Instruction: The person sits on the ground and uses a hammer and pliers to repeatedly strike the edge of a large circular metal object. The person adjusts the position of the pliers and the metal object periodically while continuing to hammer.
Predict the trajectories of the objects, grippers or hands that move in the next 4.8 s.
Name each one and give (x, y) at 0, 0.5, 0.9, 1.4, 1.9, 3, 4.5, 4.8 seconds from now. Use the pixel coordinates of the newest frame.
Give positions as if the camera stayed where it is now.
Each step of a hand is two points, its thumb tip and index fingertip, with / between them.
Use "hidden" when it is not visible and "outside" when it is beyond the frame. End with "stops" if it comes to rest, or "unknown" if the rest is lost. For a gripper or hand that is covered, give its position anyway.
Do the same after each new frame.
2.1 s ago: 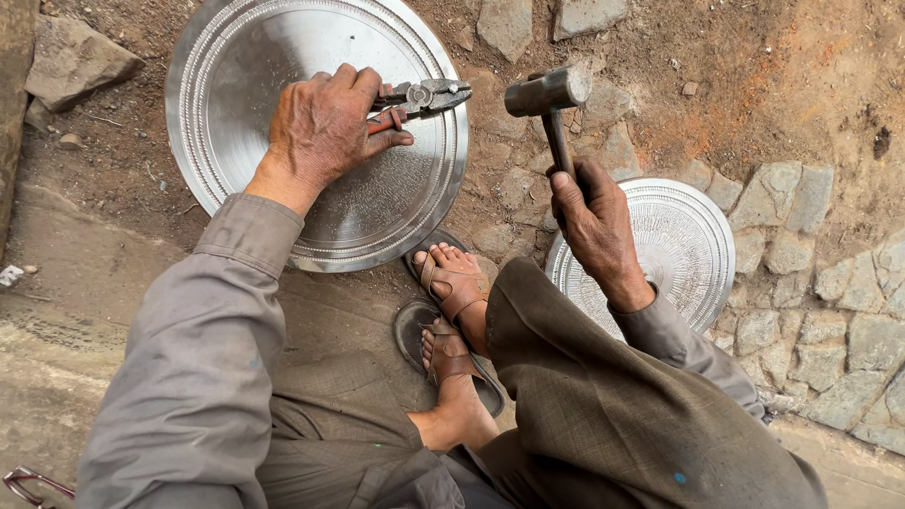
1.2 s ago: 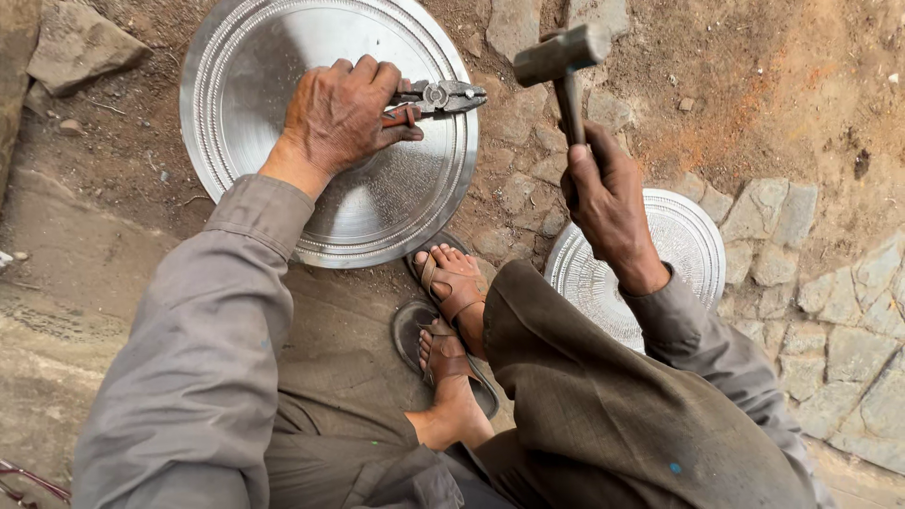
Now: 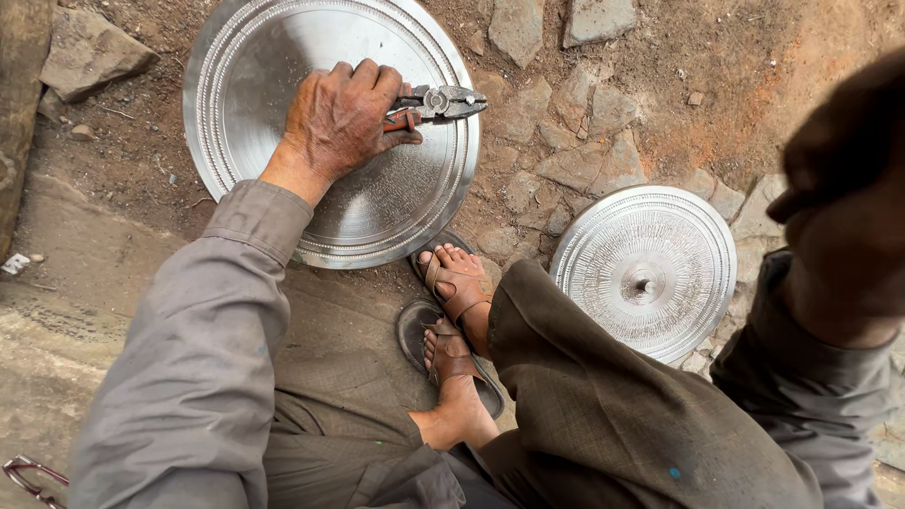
small steel-headed hammer: (606, 112) (623, 102) (575, 151) (576, 143) (626, 72) (588, 138) (579, 149) (583, 139)
right hand: (790, 62)/(771, 21) (615, 158)/(598, 153) (582, 196)/(571, 198) (582, 190)/(570, 190) (640, 144)/(630, 120) (592, 187)/(579, 187) (584, 202)/(578, 207) (591, 193)/(583, 199)

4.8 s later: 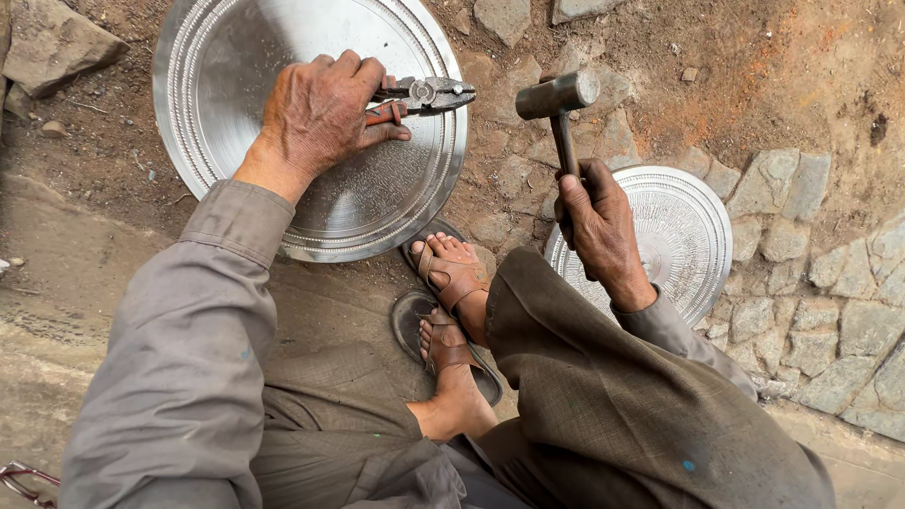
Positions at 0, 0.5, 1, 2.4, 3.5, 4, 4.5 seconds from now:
small steel-headed hammer: (560, 126) (571, 116) (583, 104) hidden (557, 117) (552, 119) (548, 117)
left hand: (412, 133)/(373, 83) (410, 118)/(373, 76) (410, 131)/(371, 81) (411, 113)/(371, 76) (411, 137)/(378, 79) stops
right hand: (570, 180)/(564, 185) (767, 51)/(731, 53) (587, 162)/(571, 161) (739, 78)/(733, 33) (566, 174)/(553, 157) stops

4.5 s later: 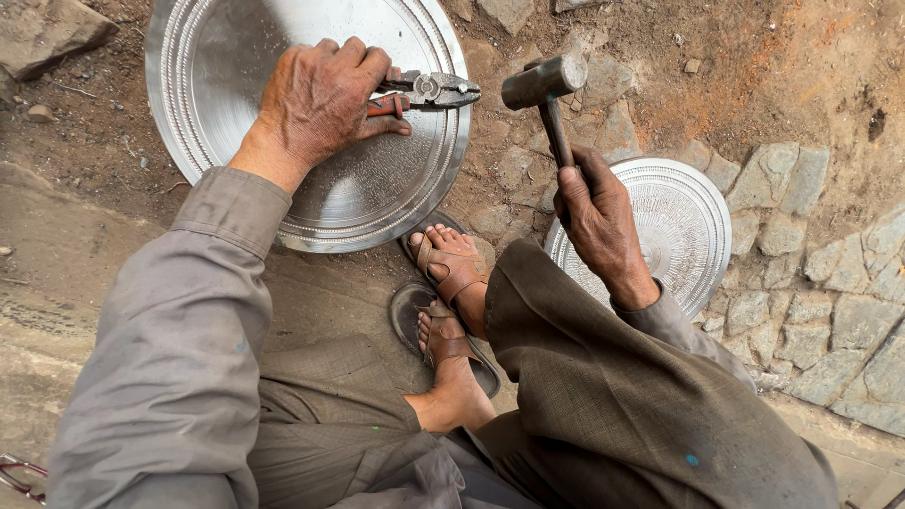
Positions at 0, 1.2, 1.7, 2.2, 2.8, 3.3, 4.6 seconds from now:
metal pliers with red handles: (420, 92) (345, 51) (269, 187) (281, 190) (272, 180) (397, 186) (424, 147)
small steel-headed hammer: (552, 116) (532, 141) hidden hidden (545, 153) stops
left hand: (411, 134)/(377, 72) (356, 106)/(301, 72) (303, 230)/(264, 215) (310, 231)/(275, 213) (304, 227)/(267, 207) (401, 229)/(363, 212) (432, 194)/(382, 161)
right hand: (563, 174)/(554, 155) (530, 177)/(543, 159) (458, 60)/(463, 52) outside (506, 135)/(508, 128) (457, 163)/(439, 156) (463, 133)/(456, 127)

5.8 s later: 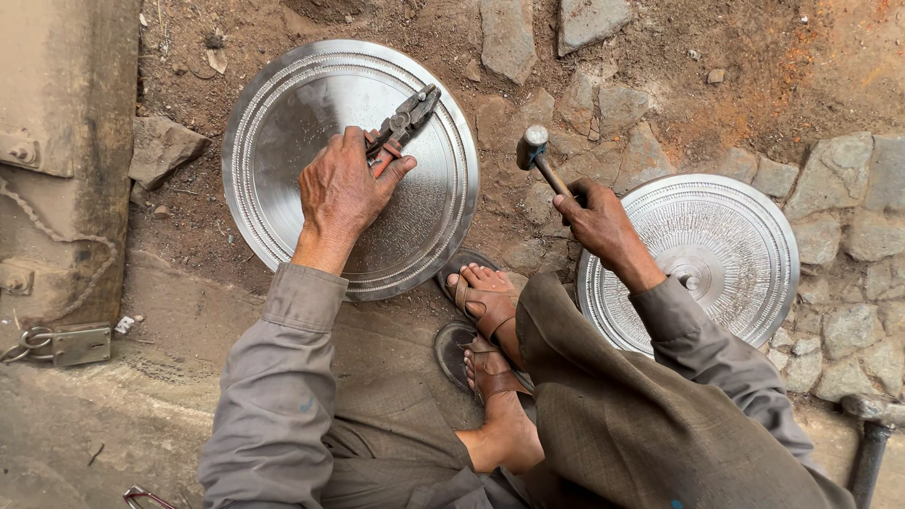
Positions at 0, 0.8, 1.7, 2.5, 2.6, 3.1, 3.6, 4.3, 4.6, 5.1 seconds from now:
metal pliers with red handles: (400, 127) (406, 126) (425, 122) (411, 125) stops
small steel-headed hammer: (546, 170) (557, 125) (510, 79) (555, 116) (553, 116) (547, 116) (539, 116) (534, 119) stops
left hand: (416, 166)/(365, 148) (423, 166)/(373, 145) (430, 152)/(387, 134) (426, 163)/(375, 141) stops
right hand: (558, 196)/(561, 202) (575, 180)/(570, 177) (531, 116)/(520, 51) (572, 175)/(575, 121) (570, 173)/(573, 121) (565, 174)/(566, 124) (558, 172)/(557, 120) stops

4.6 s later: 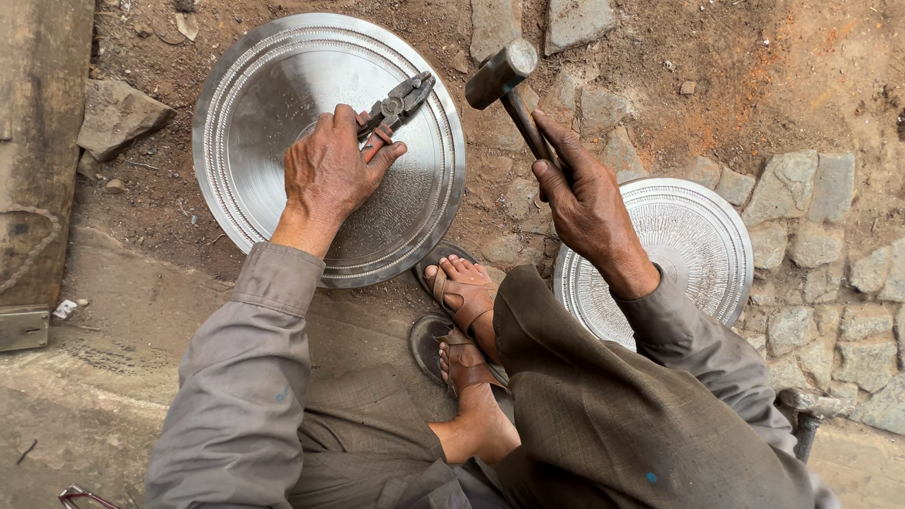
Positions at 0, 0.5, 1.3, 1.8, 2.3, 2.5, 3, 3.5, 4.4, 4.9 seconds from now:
metal pliers with red handles: (390, 109) (395, 111) (409, 114) (399, 114) (396, 117) (396, 115) (404, 118) (398, 114) (403, 120) (405, 118)
small steel-headed hammer: (519, 112) (516, 111) (543, 39) (548, 93) (534, 104) (529, 105) (535, 95) (542, 85) (644, 53) (541, 67)
right hand: (536, 167)/(537, 117) (536, 164)/(537, 113) (546, 76)/(543, 2) (562, 157)/(569, 97) (551, 169)/(557, 110) (554, 169)/(556, 114) (642, 59)/outside (559, 155)/(565, 101) (659, 58)/outside (569, 131)/(560, 89)

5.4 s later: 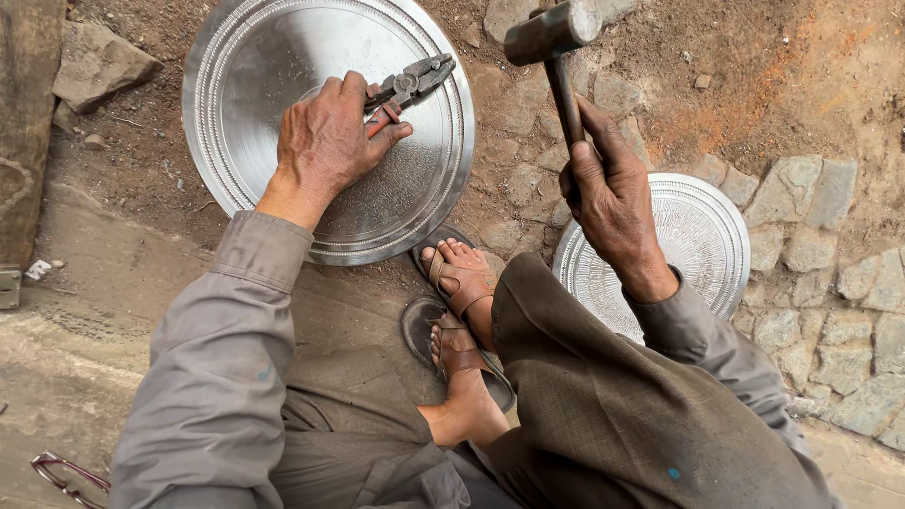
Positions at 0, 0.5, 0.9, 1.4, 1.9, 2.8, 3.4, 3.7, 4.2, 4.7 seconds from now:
small steel-headed hammer: (560, 82) (550, 83) (547, 83) outside (589, 37) (553, 65) (597, 31) (582, 81) (563, 89) (581, 47)
right hand: (576, 147)/(576, 101) (569, 148)/(567, 102) (570, 151)/(567, 107) (709, 1)/outside (597, 111)/(582, 75) (580, 132)/(573, 88) (609, 115)/(586, 93) (589, 149)/(572, 146) (574, 152)/(566, 137) (561, 95)/(555, 41)

